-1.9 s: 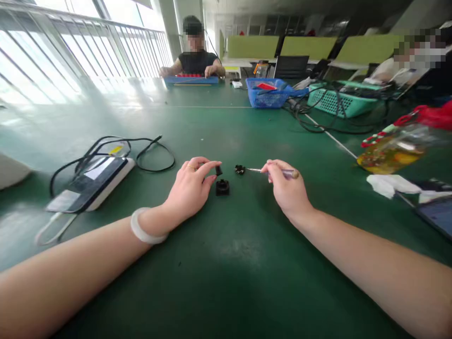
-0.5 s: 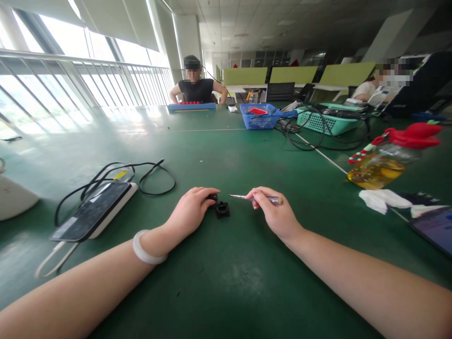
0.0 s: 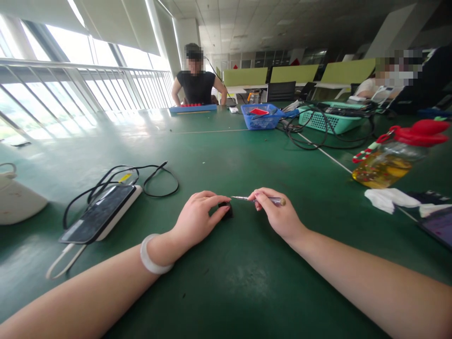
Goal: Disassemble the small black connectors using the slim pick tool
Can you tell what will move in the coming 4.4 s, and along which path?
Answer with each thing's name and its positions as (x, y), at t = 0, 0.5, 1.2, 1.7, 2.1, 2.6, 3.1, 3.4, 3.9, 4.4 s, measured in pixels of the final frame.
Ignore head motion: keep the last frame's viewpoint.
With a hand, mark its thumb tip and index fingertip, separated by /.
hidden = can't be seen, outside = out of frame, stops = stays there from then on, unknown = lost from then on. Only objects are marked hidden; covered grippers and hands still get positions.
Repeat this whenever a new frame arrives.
slim metal pick tool: (258, 199) (258, 199) (259, 199) (260, 198) (261, 226) (247, 253) (244, 248) (253, 223) (262, 215) (250, 230)
black rectangular connector frame: hidden hidden (216, 192) (226, 209) (223, 216) stops
small round black connector insert: (224, 205) (224, 206) (224, 208) (223, 206) (223, 212) (224, 210) (224, 208) (232, 203) (248, 203) (248, 203)
left hand: (233, 214)/(235, 208) (228, 211)/(235, 204) (219, 204)/(225, 186) (235, 224)/(239, 202) (235, 231)/(237, 203) (232, 226)/(235, 211) (232, 224)/(234, 208) (234, 228)/(233, 202) (234, 229)/(233, 211) (231, 228)/(233, 210)
right hand: (260, 199)/(255, 208) (261, 199)/(255, 208) (261, 199)/(255, 208) (264, 198)/(257, 207) (259, 231)/(254, 241) (241, 266)/(251, 266) (241, 259)/(246, 261) (252, 230)/(250, 237) (258, 211)/(256, 230) (244, 239)/(244, 248)

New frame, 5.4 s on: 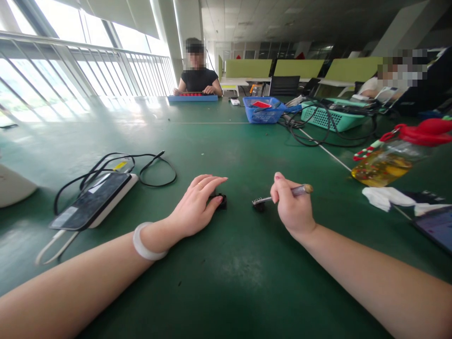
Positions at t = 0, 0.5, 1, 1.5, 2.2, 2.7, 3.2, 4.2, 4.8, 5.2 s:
slim metal pick tool: (281, 196) (283, 196) (278, 201) (276, 200) (275, 200) (274, 200) (275, 202) (257, 233) (250, 236) (249, 241)
black rectangular connector frame: (212, 197) (205, 192) (205, 192) (205, 192) (209, 191) (211, 190) (218, 186) (223, 205) stops
small round black connector insert: (258, 205) (253, 220) (249, 231) (237, 232) (221, 195) (221, 198) (221, 198) (222, 201) stops
left hand: (226, 202)/(233, 186) (239, 239)/(253, 220) (249, 256)/(263, 233) (247, 258)/(248, 242) (221, 199)/(229, 197) (212, 199)/(221, 187) (217, 199)/(225, 178) (228, 218)/(236, 191) (230, 218)/(235, 200) (230, 219)/(236, 200)
right hand: (283, 181)/(285, 211) (287, 182)/(284, 211) (277, 190)/(281, 218) (275, 189)/(279, 217) (273, 188)/(275, 216) (271, 189)/(273, 215) (272, 191)/(275, 217) (247, 245)/(249, 246) (240, 252)/(247, 247) (240, 252)/(248, 251)

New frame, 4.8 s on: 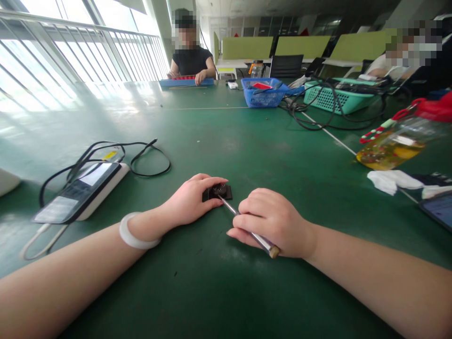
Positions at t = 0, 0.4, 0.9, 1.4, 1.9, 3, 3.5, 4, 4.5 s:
slim metal pick tool: (247, 224) (247, 229) (244, 223) (248, 214) (249, 193) (255, 177) (250, 180) (246, 184) (246, 184)
small round black connector insert: (220, 189) (220, 190) (219, 187) (219, 183) (222, 178) (220, 175) (222, 174) (216, 181) (209, 181)
right hand: (237, 241)/(245, 235) (237, 241)/(246, 239) (236, 237)/(245, 235) (239, 228)/(244, 227) (245, 206)/(245, 205) (255, 187)/(249, 185) (252, 187)/(246, 190) (248, 194)/(240, 193) (248, 194)/(240, 192)

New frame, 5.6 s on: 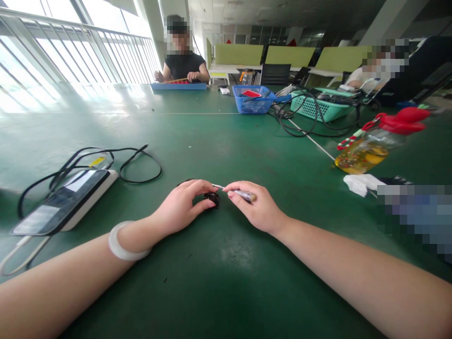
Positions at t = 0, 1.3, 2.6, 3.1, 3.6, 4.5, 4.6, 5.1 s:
slim metal pick tool: (234, 191) (233, 192) (236, 190) (249, 189) (235, 232) (234, 222) (238, 211) (241, 183)
black rectangular connector frame: (185, 183) hidden (213, 201) stops
small round black connector insert: (212, 196) hidden (212, 198) (211, 198) (211, 197) (212, 192) (216, 190) (229, 194)
left hand: (220, 207)/(221, 197) (220, 213)/(223, 204) (220, 216)/(228, 195) (222, 218)/(226, 190) (216, 214)/(223, 199) (218, 212)/(222, 188) (219, 212)/(223, 187) (218, 215)/(226, 197)
right hand: (236, 200)/(229, 199) (235, 201)/(228, 201) (238, 200)/(231, 198) (248, 196)/(242, 200) (226, 249)/(232, 244) (228, 233)/(231, 236) (234, 220)/(234, 226) (238, 199)/(236, 187)

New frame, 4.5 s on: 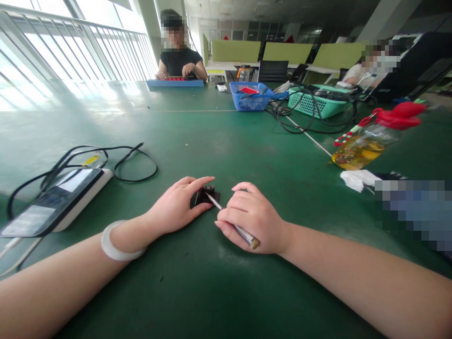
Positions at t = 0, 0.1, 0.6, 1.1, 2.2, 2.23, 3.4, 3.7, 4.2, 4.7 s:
slim metal pick tool: (231, 219) (235, 208) (237, 180) (243, 192) (246, 184) (245, 184) (242, 188) stops
black rectangular connector frame: (207, 199) (207, 199) (208, 201) (208, 200) hidden hidden hidden hidden (187, 183) (187, 183)
black square connector housing: (205, 198) (205, 198) (207, 199) (208, 197) (211, 200) (211, 200) (211, 200) (211, 200) (214, 205) (212, 210)
small round black connector insert: (208, 189) (212, 187) (226, 191) (226, 190) (217, 188) (217, 188) (208, 193) (212, 195) (213, 198) hidden
left hand: (215, 210)/(219, 185) (216, 210)/(219, 184) (215, 213)/(223, 194) (218, 212)/(222, 196) (204, 196)/(213, 178) (205, 196)/(213, 179) (206, 201)/(220, 197) (212, 206)/(221, 192) (214, 210)/(226, 203) (211, 214)/(230, 209)
right hand: (225, 230)/(227, 233) (230, 217)/(230, 223) (235, 196)/(233, 184) (238, 201)/(235, 206) (242, 189)/(240, 195) (241, 191)/(239, 196) (240, 195)/(237, 199) stops

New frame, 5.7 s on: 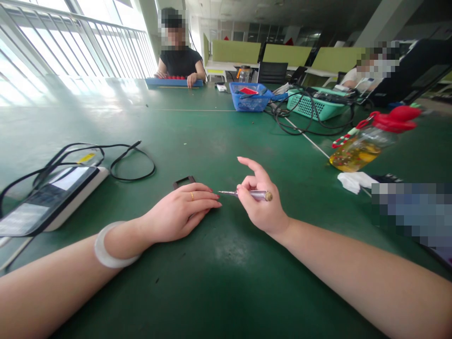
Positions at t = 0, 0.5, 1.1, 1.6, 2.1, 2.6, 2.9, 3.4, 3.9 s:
right hand: (246, 194)/(244, 165) (244, 196)/(237, 170) (242, 201)/(249, 159) (242, 202)/(247, 159) (241, 203)/(247, 159) (242, 203)/(246, 159) (241, 202)/(247, 159) (242, 202)/(244, 161) (240, 203)/(233, 171)

